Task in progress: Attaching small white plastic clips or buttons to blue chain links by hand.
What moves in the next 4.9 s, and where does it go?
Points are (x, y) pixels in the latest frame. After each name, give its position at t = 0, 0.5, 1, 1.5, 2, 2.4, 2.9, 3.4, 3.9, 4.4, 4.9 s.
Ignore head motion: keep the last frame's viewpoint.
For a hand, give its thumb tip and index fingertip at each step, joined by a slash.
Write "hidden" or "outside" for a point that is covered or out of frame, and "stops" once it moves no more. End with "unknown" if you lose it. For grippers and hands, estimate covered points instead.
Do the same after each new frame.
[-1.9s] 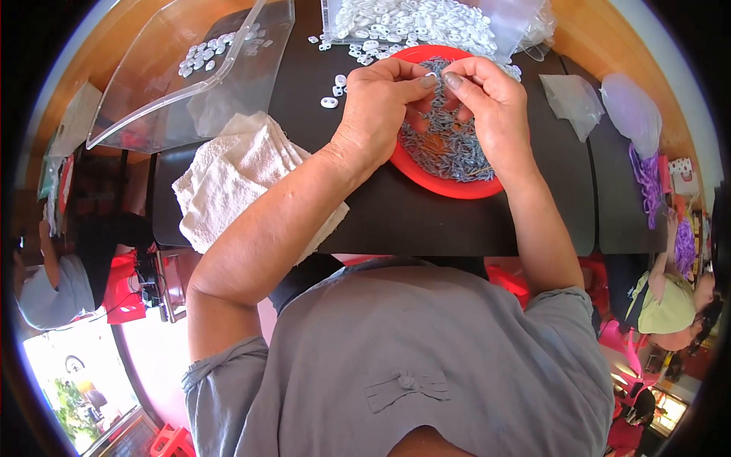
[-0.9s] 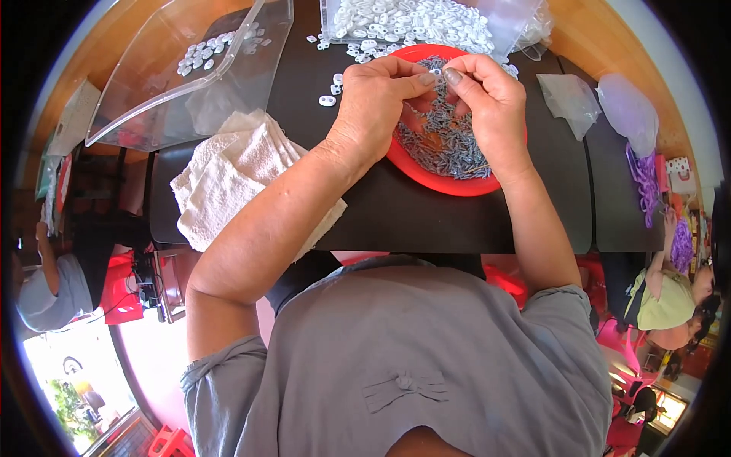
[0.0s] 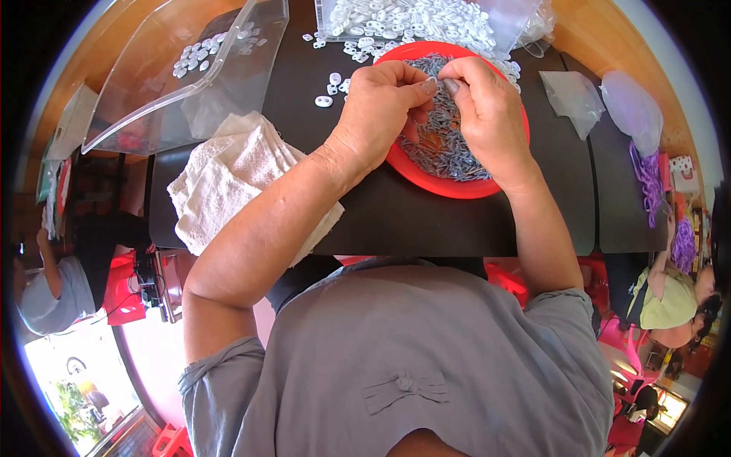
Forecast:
white oval plastic button: (323, 101) (323, 101) (323, 101) (323, 101) (323, 101) (330, 98) (455, 63) (456, 76) (446, 77) (455, 70) (453, 70)
left hand: (432, 84)/(430, 92) (428, 79)/(427, 86) (427, 82)/(425, 90) (428, 86)/(426, 91) (454, 119)/(459, 118) (463, 118)/(471, 110) (433, 73)/(434, 82) (429, 74)/(429, 84) (439, 79)/(436, 88) (434, 75)/(432, 85) (433, 76)/(432, 87)
right hand: (457, 82)/(450, 74) (446, 84)/(439, 75) (442, 79)/(438, 76) (446, 82)/(438, 77) (341, 86)/(343, 72) (335, 95)/(341, 81) (461, 55)/(453, 54) (460, 67)/(451, 62) (453, 73)/(446, 74) (464, 70)/(453, 64) (466, 73)/(448, 58)

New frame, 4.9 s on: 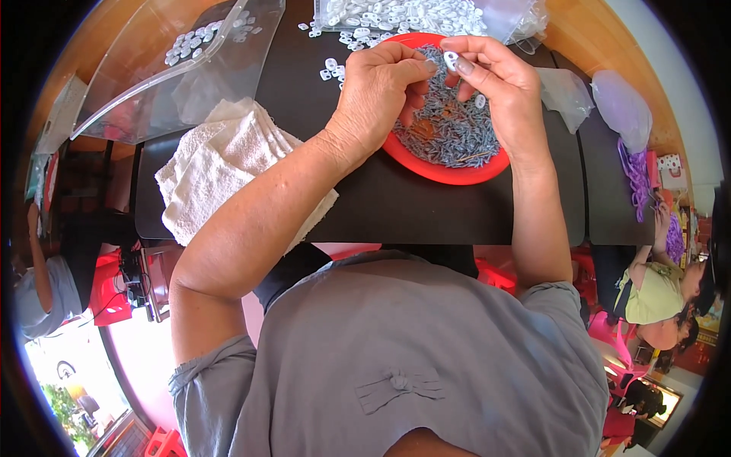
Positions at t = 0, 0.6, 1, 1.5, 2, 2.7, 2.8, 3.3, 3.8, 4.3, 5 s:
white oval plastic button: (450, 59) (441, 59) (457, 77) (453, 84) (452, 88) (446, 87) (447, 89) (448, 84) (440, 80) (447, 80) (463, 41)
left hand: (429, 65)/(428, 76) (433, 67)/(432, 74) (460, 97)/(452, 71) (462, 101)/(454, 79) (463, 103)/(449, 86) (459, 103)/(445, 86) (460, 105)/(445, 89) (458, 100)/(444, 83) (451, 97)/(436, 82) (457, 95)/(446, 76) (443, 93)/(434, 61)
right hand: (461, 63)/(444, 48) (454, 62)/(439, 56) (469, 70)/(455, 80) (462, 77)/(454, 97) (463, 82)/(454, 97) (456, 77)/(446, 94) (456, 79)/(447, 95) (459, 74)/(451, 93) (461, 70)/(449, 83) (461, 73)/(449, 82) (475, 39)/(467, 44)

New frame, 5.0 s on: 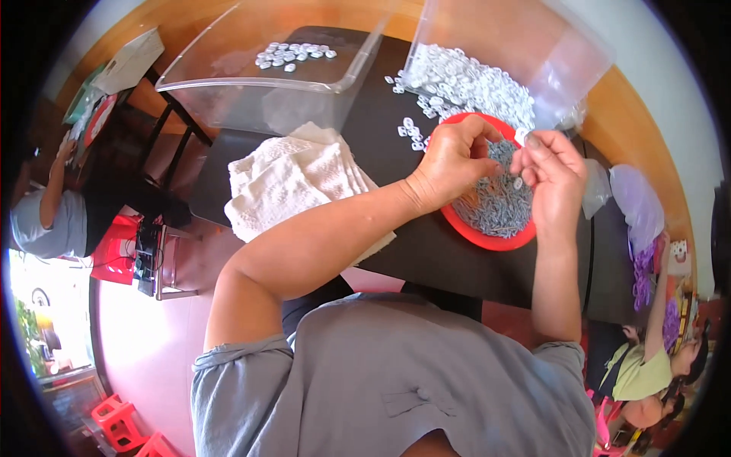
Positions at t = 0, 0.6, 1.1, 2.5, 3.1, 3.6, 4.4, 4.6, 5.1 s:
left hand: (495, 171)/(493, 143) (465, 114)/(461, 107) (460, 101)/(457, 96) (442, 109)/(439, 110) (477, 135)/(477, 135) (481, 137)/(480, 139) (474, 135)/(469, 138) (472, 153)/(466, 155) (482, 143)/(479, 145)
right hand: (530, 134)/(522, 136) (303, 391)/(286, 369) (466, 453)/(467, 419) (488, 164)/(483, 158) (495, 151)/(495, 140) (497, 150)/(498, 146) (490, 171)/(490, 166) (490, 164)/(488, 159) (502, 148)/(493, 140)

